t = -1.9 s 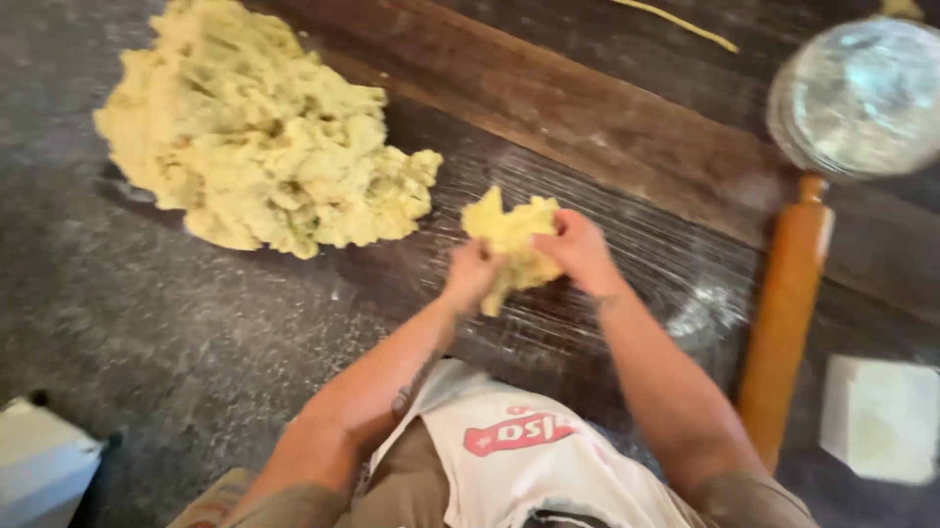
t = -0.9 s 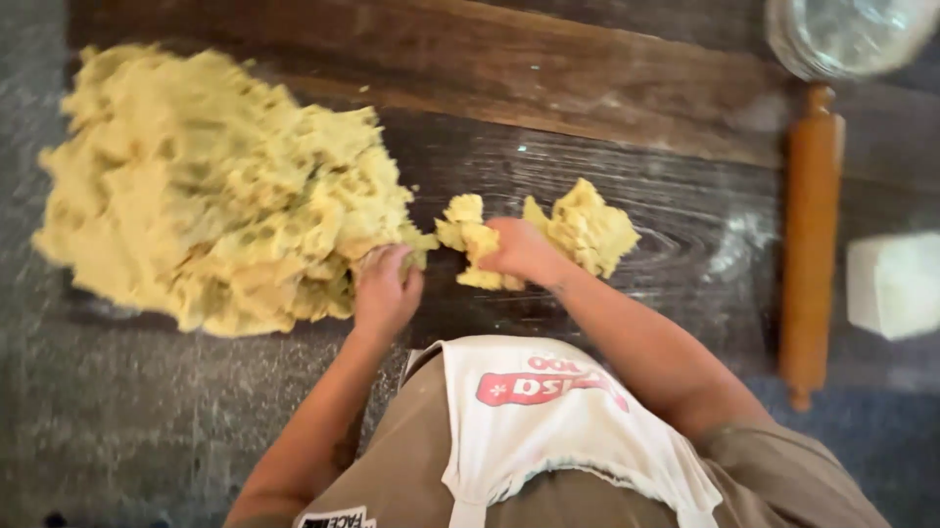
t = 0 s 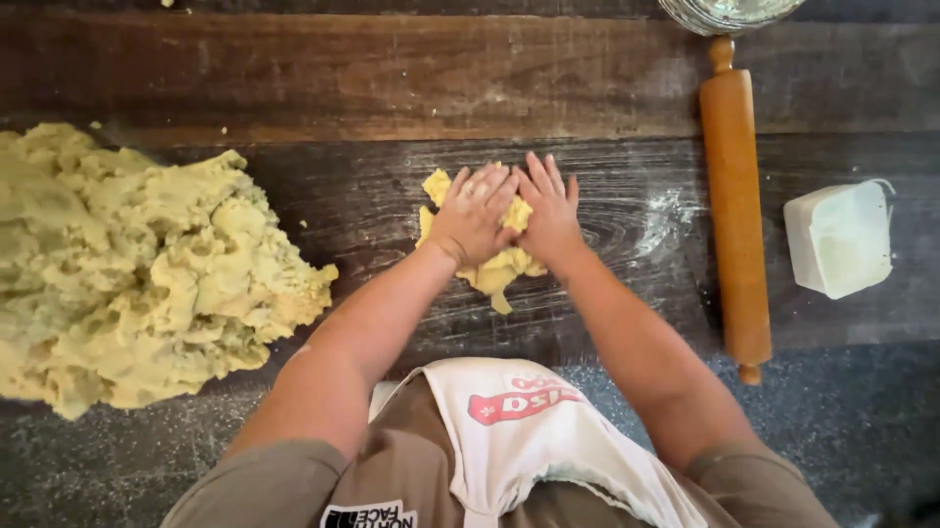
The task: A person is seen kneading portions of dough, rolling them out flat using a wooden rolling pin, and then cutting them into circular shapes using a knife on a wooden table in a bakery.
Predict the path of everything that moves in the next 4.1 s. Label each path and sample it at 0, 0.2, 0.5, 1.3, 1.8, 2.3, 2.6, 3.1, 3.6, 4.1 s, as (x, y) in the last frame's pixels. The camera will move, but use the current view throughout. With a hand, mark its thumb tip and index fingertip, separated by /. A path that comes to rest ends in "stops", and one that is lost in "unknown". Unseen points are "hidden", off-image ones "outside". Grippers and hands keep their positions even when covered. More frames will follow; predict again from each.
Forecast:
portion of yellow dough: (488, 242) (493, 242) (474, 243) (473, 239) (469, 251) (467, 283) (467, 268) (457, 202) (463, 205) (470, 206)
left hand: (524, 231)/(519, 177) (502, 217)/(488, 164) (449, 204)/(447, 182) (484, 200)/(472, 159) (477, 337)/(487, 276) (485, 325)/(466, 269) (482, 287)/(464, 257) (482, 265)/(456, 198) (468, 249)/(452, 202) (478, 241)/(460, 203)
right hand: (508, 234)/(516, 171) (497, 228)/(508, 179) (488, 284)/(478, 254) (469, 208)/(461, 163) (467, 320)/(476, 269) (463, 307)/(469, 275) (470, 285)/(473, 259) (451, 261)/(462, 204) (526, 167)/(532, 137) (608, 84)/(585, 101)

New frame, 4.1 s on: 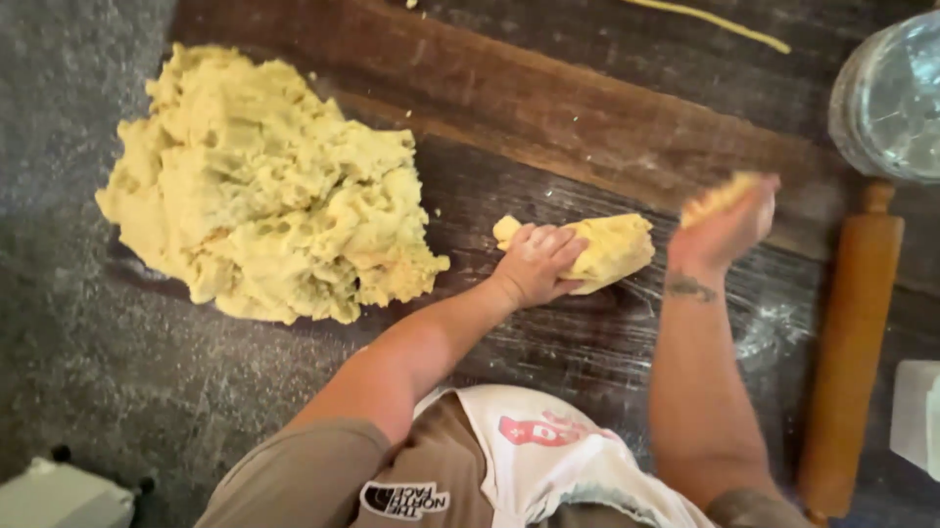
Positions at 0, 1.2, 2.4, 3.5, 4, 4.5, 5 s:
portion of yellow dough: (587, 249) (621, 268) (613, 310) (664, 281) (635, 277) (602, 335) (592, 265)
left hand: (584, 283)/(582, 243) (583, 247)/(595, 232) (674, 274)/(664, 232) (765, 244)/(744, 194) (666, 300)/(679, 237) (589, 349)/(616, 312) (566, 345)/(599, 266)
right hand: (773, 182)/(741, 191) (570, 281)/(592, 267) (650, 254)/(657, 242) (732, 245)/(764, 235) (658, 291)/(695, 260) (586, 355)/(622, 316) (557, 321)/(597, 263)

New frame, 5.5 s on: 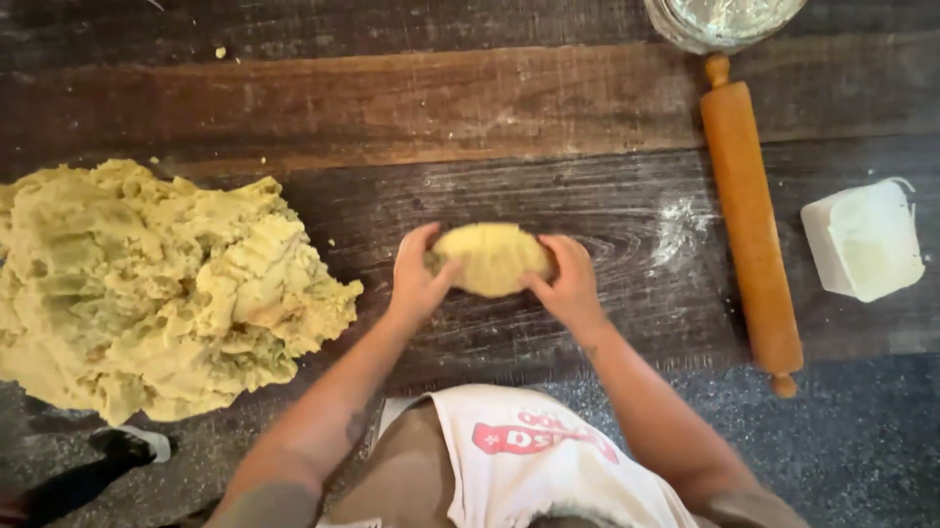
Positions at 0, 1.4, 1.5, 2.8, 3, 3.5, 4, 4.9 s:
portion of yellow dough: (491, 258) (498, 242) (493, 250) (497, 282) (508, 271) (546, 336) (461, 313) (532, 282)
left hand: (460, 265)/(437, 226) (507, 292)/(499, 235) (504, 305)/(493, 245) (487, 288)/(488, 271) (509, 243)/(492, 215) (550, 367)/(525, 321) (445, 309)/(448, 289) (510, 290)/(503, 261)
right hand: (518, 277)/(541, 238) (476, 294)/(480, 246) (476, 291)/(481, 252) outside (905, 371)/(914, 362) (834, 237)/(836, 223) (575, 287)/(563, 260) (553, 266)/(557, 242)

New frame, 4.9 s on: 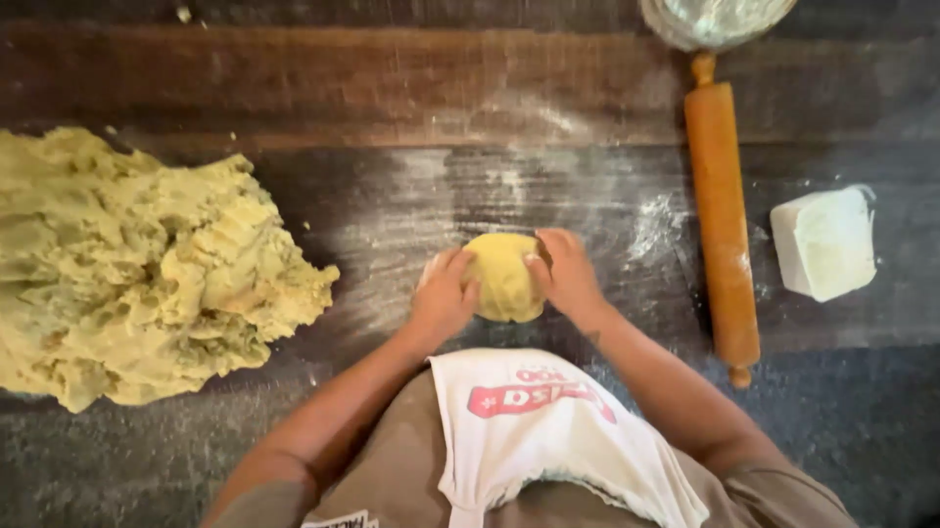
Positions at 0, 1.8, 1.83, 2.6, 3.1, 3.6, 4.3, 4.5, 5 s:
portion of yellow dough: (504, 276) (538, 299) (535, 286) (507, 218) (535, 237) (534, 249) (517, 237) stops
wooden rolling pin: (721, 224) (721, 224) (721, 224) (721, 224) (721, 224) (719, 218) (581, 240) (515, 267) (516, 280)
small black-handled knife: (697, 281) (697, 281) (697, 281) (697, 281) (697, 281) (697, 281) (697, 281) (697, 281) (728, 252)
left hand: (482, 283)/(476, 254) (513, 308)/(515, 281) (513, 292)/(513, 264) (495, 209)/(497, 186) (543, 284)/(521, 218) (544, 333)/(567, 265) (465, 267)/(465, 252) (340, 221)/(339, 211) (350, 262)/(358, 264)
right hand: (525, 261)/(530, 237) (615, 255)/(605, 250) (599, 248)/(589, 250) (609, 192)/(598, 186) (516, 304)/(525, 227) (713, 262)/(753, 234) (615, 307)/(631, 261) (573, 293)/(572, 246) (728, 269)/(735, 260)

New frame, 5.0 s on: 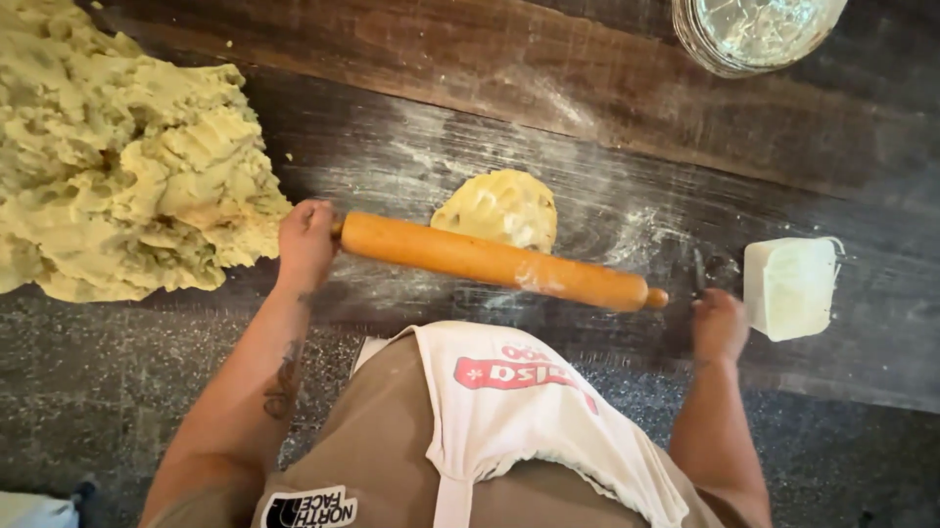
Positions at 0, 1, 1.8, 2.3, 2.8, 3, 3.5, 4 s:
wooden rolling pin: (493, 263) (505, 199) (511, 178) (512, 146) (516, 157) (513, 227) (505, 265) (509, 284)
small black-handled knife: (701, 282) hidden hidden hidden hidden hidden (723, 304) (723, 304)
left hand: (330, 207)/(337, 211) (332, 183)/(328, 202) (331, 162)/(331, 180) (330, 125)/(328, 147) (341, 148)/(340, 167) (348, 202)/(349, 220) (340, 233)/(343, 250) (345, 265)/(343, 282)
right hand: (696, 298)/(705, 291) (667, 172)/(666, 186) (678, 141)/(674, 167) (678, 118)/(677, 132) (683, 136)/(677, 163) (673, 194)/(670, 215) (663, 228)/(658, 236) (657, 256)/(658, 276)

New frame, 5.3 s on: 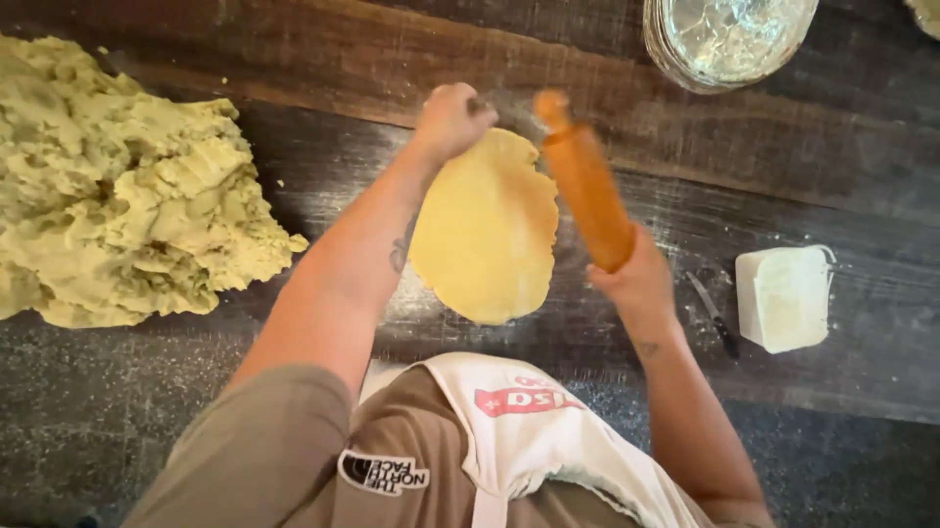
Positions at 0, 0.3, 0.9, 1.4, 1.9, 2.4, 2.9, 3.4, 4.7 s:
wooden rolling pin: (609, 235) (638, 291) (547, 265) (491, 259) (486, 243) (488, 253) (482, 302) (490, 243) (520, 166)
left hand: (489, 107)/(475, 104) (467, 156)/(445, 153) (405, 236)/(410, 236) (336, 208)/(336, 217) (330, 189)/(330, 206) (335, 202)/(333, 216) (327, 249)/(326, 263) (332, 180)/(337, 207) (353, 93)/(351, 108)
right hand: (586, 268)/(619, 225) (609, 311)/(658, 275) (523, 287)/(537, 234) (647, 264)/(638, 273) (647, 240)/(641, 253) (646, 243)/(644, 258) (636, 295)/(634, 313) (653, 249)/(646, 270) (690, 197)/(673, 210)

